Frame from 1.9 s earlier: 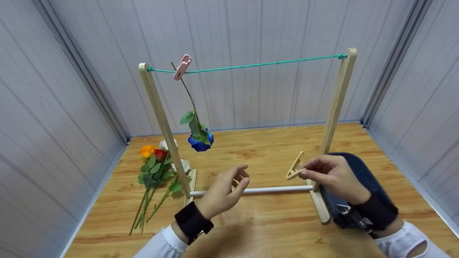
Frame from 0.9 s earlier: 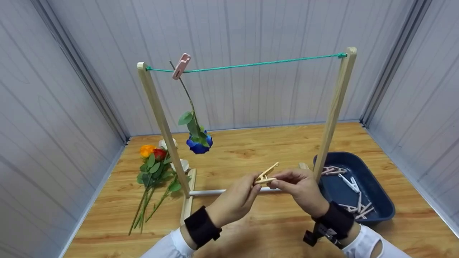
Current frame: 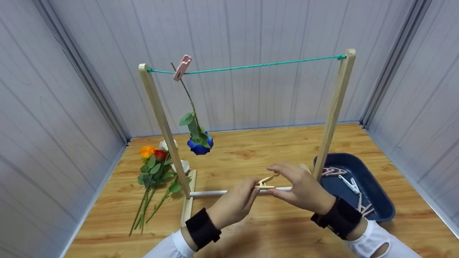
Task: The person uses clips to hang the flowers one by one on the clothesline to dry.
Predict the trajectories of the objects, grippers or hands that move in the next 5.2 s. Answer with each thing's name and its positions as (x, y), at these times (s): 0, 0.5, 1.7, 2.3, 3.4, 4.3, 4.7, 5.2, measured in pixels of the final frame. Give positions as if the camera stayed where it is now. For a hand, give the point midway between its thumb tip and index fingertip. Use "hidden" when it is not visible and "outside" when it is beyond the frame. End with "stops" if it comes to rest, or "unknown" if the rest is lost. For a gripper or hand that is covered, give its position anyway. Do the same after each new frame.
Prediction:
yellow clothespin: (265, 183) (265, 188) (267, 188) (269, 188) (270, 192) (270, 195) stops
left hand: (259, 186) (259, 189) (246, 183) (211, 173) (149, 177) (143, 198) (143, 195) (153, 187)
right hand: (266, 178) (266, 188) (273, 193) (276, 194) (277, 198) (277, 201) stops

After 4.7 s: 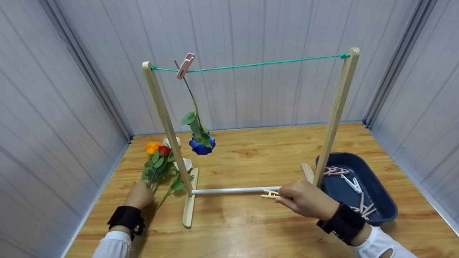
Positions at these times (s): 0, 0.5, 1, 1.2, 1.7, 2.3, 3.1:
yellow clothespin: (271, 194) (270, 195) (271, 195) (270, 195) (271, 195) (271, 194) (268, 179)
red rose: (155, 174) (159, 172) (157, 161) (156, 164) (162, 164) (168, 166) (192, 176)
left hand: (146, 193) (156, 184) (153, 173) (150, 172) (161, 173) (163, 161) (196, 152)
right hand: (278, 200) (277, 200) (279, 201) (278, 201) (277, 201) (277, 200) (274, 184)

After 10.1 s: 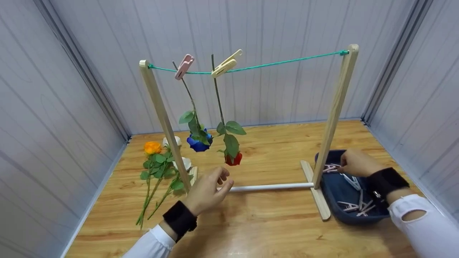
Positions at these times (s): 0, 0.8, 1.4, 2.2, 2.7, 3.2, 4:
white clothespin: (352, 182) (351, 178) (350, 175) (332, 184) (296, 174) (275, 176) (268, 181)
left hand: (229, 178) (231, 188) (231, 189) (234, 186) (247, 181) (267, 180) (262, 182)
right hand: (338, 170) (342, 172) (343, 169) (325, 181) (298, 175) (278, 177) (267, 175)

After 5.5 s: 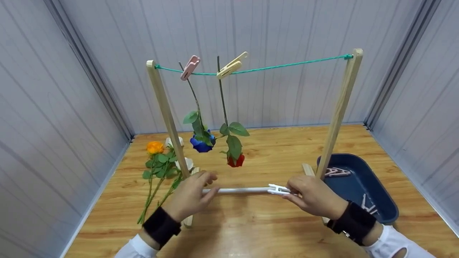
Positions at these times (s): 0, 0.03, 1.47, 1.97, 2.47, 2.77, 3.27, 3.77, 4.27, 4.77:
white clothespin: (278, 189) (278, 189) (281, 197) (281, 198) (282, 198) (281, 199) (280, 200) (281, 200) (281, 196) hidden
white rose: (162, 168) (162, 168) (162, 166) (160, 165) (156, 156) (155, 154) (160, 164) (156, 170) (167, 160) hidden
left hand: (216, 183) (213, 183) (160, 178) (151, 175) (153, 172) (152, 171) (157, 174) (158, 166) (163, 150) unknown
right hand: (284, 193) (285, 193) (285, 200) (285, 202) (287, 202) (287, 203) (286, 204) (286, 205) (287, 201) unknown

